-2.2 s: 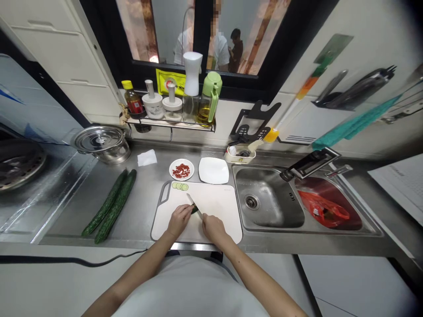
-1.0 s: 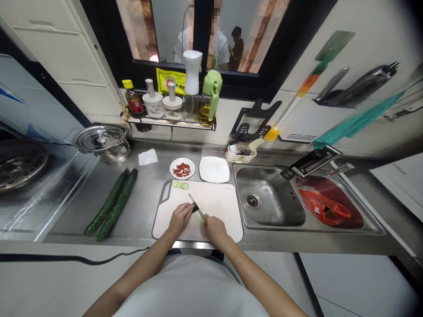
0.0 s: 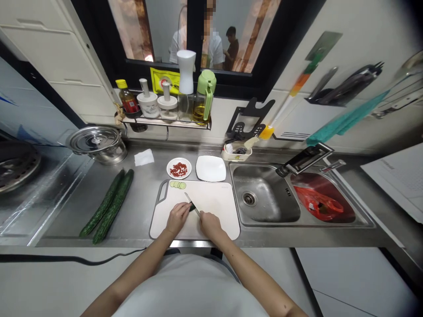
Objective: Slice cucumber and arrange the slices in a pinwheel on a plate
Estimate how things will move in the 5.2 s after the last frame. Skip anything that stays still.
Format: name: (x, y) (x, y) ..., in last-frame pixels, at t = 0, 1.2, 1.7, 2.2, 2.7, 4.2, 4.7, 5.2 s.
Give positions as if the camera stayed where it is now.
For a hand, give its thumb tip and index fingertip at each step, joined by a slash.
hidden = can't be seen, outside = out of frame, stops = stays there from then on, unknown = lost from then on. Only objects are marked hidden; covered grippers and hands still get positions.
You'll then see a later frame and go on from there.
kitchen knife with black handle: (196, 209) (195, 207) (196, 209) (200, 215) (203, 220) (212, 215) (215, 212) (215, 212)
thin round cucumber slice: hidden hidden hidden hidden hidden (200, 206) (187, 191) (186, 185)
left hand: (188, 209)/(192, 204) (188, 209)/(192, 204) (188, 209)/(192, 204) (188, 209)/(192, 204) (188, 209)/(192, 204) (199, 206)/(200, 204) (185, 190)/(185, 190) (183, 185)/(184, 183)
right hand: (203, 218)/(201, 217) (202, 214)/(199, 214) (204, 218)/(202, 217) (208, 226)/(206, 225) (213, 230)/(209, 229) (219, 220)/(212, 208) (227, 221)/(222, 209) (226, 220)/(222, 210)

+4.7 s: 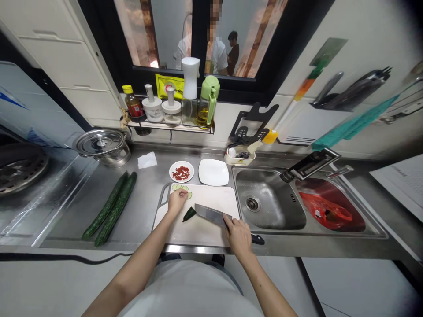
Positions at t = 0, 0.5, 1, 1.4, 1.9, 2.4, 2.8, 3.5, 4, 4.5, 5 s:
kitchen knife with black handle: (217, 217) (217, 217) (216, 217) (216, 217) (215, 216) (216, 211) (214, 209) (200, 213) (200, 214) (200, 216) (206, 223)
left hand: (187, 194)/(187, 193) (185, 189)/(186, 187) (183, 192)/(187, 189) (183, 191)/(185, 185) (182, 192)/(181, 185) (184, 199)/(183, 194) (188, 213)/(189, 208) (190, 214)/(194, 210) stops
right hand: (230, 227)/(224, 215) (229, 226)/(224, 216) (227, 225)/(223, 215) (227, 225)/(224, 216) (227, 225)/(223, 215) (226, 221)/(223, 216) (219, 219)/(218, 220) (208, 223)/(207, 223) (207, 224)/(206, 224) (209, 227)/(207, 225) (215, 235)/(212, 234)

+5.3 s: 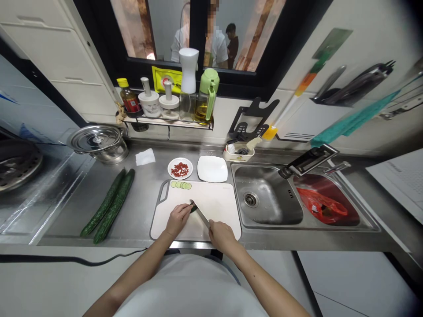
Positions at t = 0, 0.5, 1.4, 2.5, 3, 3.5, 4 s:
kitchen knife with black handle: (204, 218) (198, 212) (198, 212) (199, 213) (199, 214) (199, 214) (196, 210)
right hand: (213, 229)/(210, 228) (207, 221)/(204, 219) (206, 221)/(203, 219) (207, 223)/(204, 221) (207, 224)/(205, 223) (207, 224)/(204, 223) (204, 219)/(202, 218)

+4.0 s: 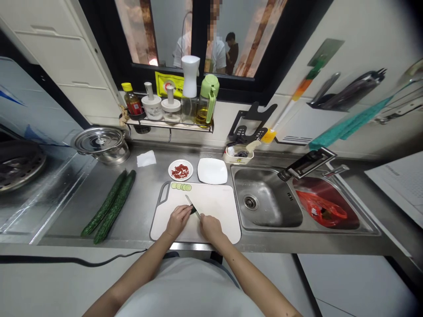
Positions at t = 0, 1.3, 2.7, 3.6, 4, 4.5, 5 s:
kitchen knife with black handle: (196, 211) (197, 213) (203, 222) (210, 216) (213, 216) (215, 216) (217, 216)
thin round cucumber slice: hidden hidden hidden (202, 208) (201, 208) (200, 202) (191, 189)
left hand: (189, 212)/(193, 207) (189, 212)/(193, 207) (189, 212)/(193, 207) (188, 211)/(190, 206) (198, 205)/(198, 201) (198, 201)/(198, 202) (190, 188)/(189, 187)
right hand: (204, 221)/(202, 219) (205, 223)/(203, 221) (212, 232)/(210, 231) (221, 226)/(216, 219) (224, 223)/(218, 211) (228, 224)/(221, 212) (232, 225)/(226, 214)

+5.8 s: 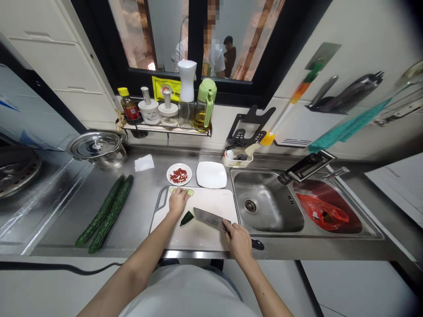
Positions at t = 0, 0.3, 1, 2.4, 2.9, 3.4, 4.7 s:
kitchen knife with black handle: (215, 221) (216, 221) (214, 221) (197, 216) (196, 216) (197, 219) (194, 216)
left hand: (189, 194)/(188, 192) (189, 194)/(188, 191) (183, 197)/(183, 196) (186, 218)/(190, 213) stops
right hand: (229, 230)/(224, 220) (228, 230)/(223, 220) (226, 229)/(221, 221) (204, 224)/(204, 225) (204, 225)/(203, 226) (205, 228)/(204, 229) (202, 223)/(200, 224)

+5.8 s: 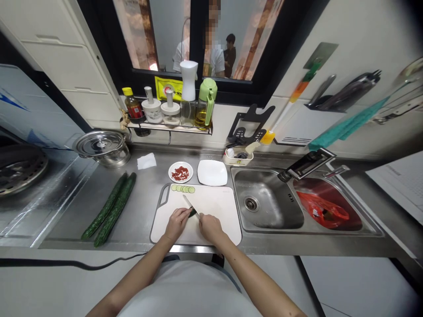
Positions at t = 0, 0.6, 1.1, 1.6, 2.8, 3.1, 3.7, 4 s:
kitchen knife with black handle: (196, 211) (199, 217) (194, 211) (198, 217) (199, 219) (198, 216) (194, 212) (199, 220)
right hand: (203, 219)/(201, 219) (207, 227)/(206, 227) (201, 218)/(199, 218) (207, 227)/(205, 227) (208, 229)/(206, 229) (205, 225)/(204, 225) (202, 220)/(200, 219) (207, 230)/(206, 229)

